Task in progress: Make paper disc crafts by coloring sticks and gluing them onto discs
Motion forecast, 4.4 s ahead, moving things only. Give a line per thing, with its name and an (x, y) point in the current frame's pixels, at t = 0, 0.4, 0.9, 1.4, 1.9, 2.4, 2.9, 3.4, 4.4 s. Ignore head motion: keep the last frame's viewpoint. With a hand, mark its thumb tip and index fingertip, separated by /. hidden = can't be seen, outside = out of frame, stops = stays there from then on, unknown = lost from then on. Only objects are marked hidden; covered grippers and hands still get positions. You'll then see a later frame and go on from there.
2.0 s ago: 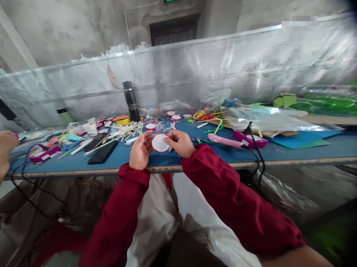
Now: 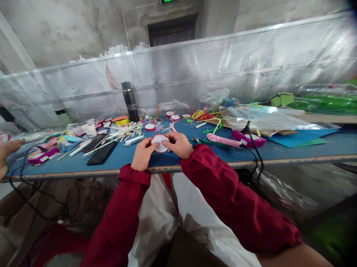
left hand: (160, 142)/(159, 141) (162, 143)/(160, 142) (162, 143)/(160, 143) (160, 141)/(160, 142) (157, 141)/(158, 141) (152, 136)/(156, 140) stops

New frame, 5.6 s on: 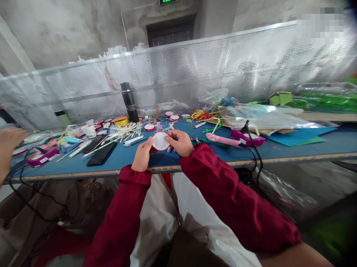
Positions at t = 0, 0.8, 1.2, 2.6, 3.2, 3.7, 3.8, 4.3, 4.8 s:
white paper disc with red rim: (161, 142) (160, 142) (161, 142) (160, 144) (159, 152) (156, 157) stops
left hand: (152, 136)/(159, 142) (158, 143)/(159, 141) (155, 139)/(156, 138) (153, 138)/(152, 145) (153, 146)/(151, 153) (152, 149)/(151, 156) stops
right hand: (163, 137)/(169, 141) (163, 138)/(167, 141) (164, 138)/(168, 141) (163, 135)/(169, 142) (171, 131)/(173, 139) (178, 136)/(179, 144) (183, 143)/(184, 151) (226, 153)/(225, 153) (224, 140)/(221, 135)

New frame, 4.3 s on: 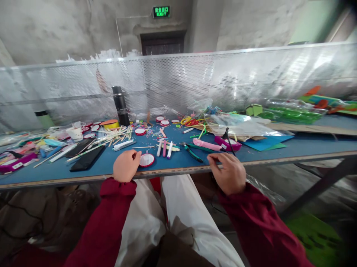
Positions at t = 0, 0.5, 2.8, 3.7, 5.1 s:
pink hot glue gun: (205, 145) (203, 144) (233, 163) (234, 165) (200, 153)
teal-handled cutting pliers: (192, 150) (192, 150) (192, 150) (203, 150) (189, 188)
left hand: (140, 152)/(139, 159) (140, 152)/(139, 160) (201, 134)/(202, 130) (198, 157)/(196, 161) (189, 224)/(190, 227)
right hand: (209, 156)/(208, 157) (209, 145)/(205, 140) (247, 171)/(247, 170) (248, 172)/(249, 172) (215, 190)/(184, 199)

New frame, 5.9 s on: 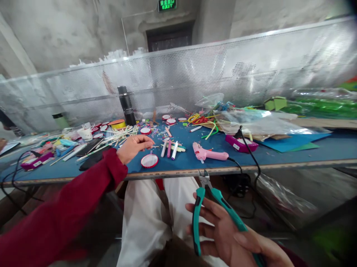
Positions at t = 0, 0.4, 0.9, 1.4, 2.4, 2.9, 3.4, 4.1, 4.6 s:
teal-handled cutting pliers: (209, 193) (210, 186) (202, 185) (199, 188) (198, 190) (199, 190) (200, 192) (195, 194) (187, 199)
left hand: (154, 143)/(153, 144) (156, 165)/(151, 172) (169, 200)/(170, 206) (162, 204)/(164, 201) (114, 206)/(114, 200) (121, 206)/(124, 200) (148, 144)/(151, 142) (151, 133)/(153, 126) (146, 134)/(149, 136)
right hand: (239, 233)/(199, 197) (233, 222)/(199, 193) (217, 224)/(191, 193) (213, 231)/(185, 194) (217, 232)/(190, 197) (217, 232)/(190, 198) (220, 235)/(192, 198) (214, 234)/(187, 198) (205, 240)/(181, 204)

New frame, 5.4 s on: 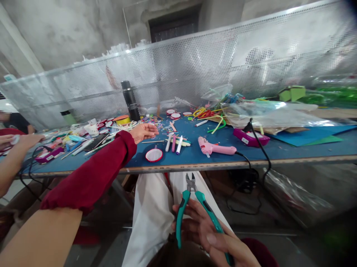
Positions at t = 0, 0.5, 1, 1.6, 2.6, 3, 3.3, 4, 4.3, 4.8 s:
teal-handled cutting pliers: (192, 194) (191, 195) (180, 203) (177, 212) (179, 212) (178, 215) (179, 215) (167, 204) (180, 205) (180, 203)
thin wooden stick: (153, 142) (156, 142) (162, 179) (164, 187) (168, 193) (165, 201) (164, 193) (156, 190) (166, 188) (164, 178)
left hand: (156, 135)/(155, 129) (153, 142)/(153, 143) (156, 181)/(161, 183) (157, 189)/(163, 191) (161, 194)/(166, 197) (163, 198)/(165, 201) (159, 193)/(162, 199) (167, 191)/(168, 194) (170, 192)/(176, 195) (163, 181)/(165, 191)
right hand: (211, 233)/(187, 204) (209, 235)/(185, 201) (191, 241)/(180, 205) (189, 247)/(176, 204) (188, 239)/(176, 201) (190, 241)/(180, 197) (193, 252)/(174, 205) (184, 229)/(176, 200) (184, 241)/(177, 195) (195, 234)/(180, 189)

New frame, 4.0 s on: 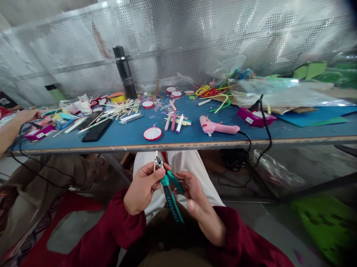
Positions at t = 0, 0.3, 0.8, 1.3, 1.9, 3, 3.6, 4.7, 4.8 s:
teal-handled cutting pliers: (166, 179) (178, 180) (179, 178) (179, 174) (177, 164) (171, 143) (165, 129) (172, 127) (171, 128)
thin wooden stick: (155, 166) (165, 164) (164, 155) (166, 156) (163, 147) (157, 127) (151, 108) (161, 106) (159, 106)
left hand: (167, 167)/(167, 170) (170, 167)/(175, 171) (163, 157)/(164, 167) (162, 158)/(160, 170) (158, 149)/(162, 155) (152, 130)/(158, 135) (148, 112)/(150, 120) (157, 111)/(156, 120) (157, 110)/(153, 120)
right hand: (182, 200)/(175, 175) (181, 208)/(175, 171) (191, 203)/(179, 165) (191, 200)/(179, 160) (185, 185)/(174, 153) (176, 159)/(164, 138) (171, 143)/(160, 126) (181, 140)/(170, 117) (181, 140)/(169, 118)

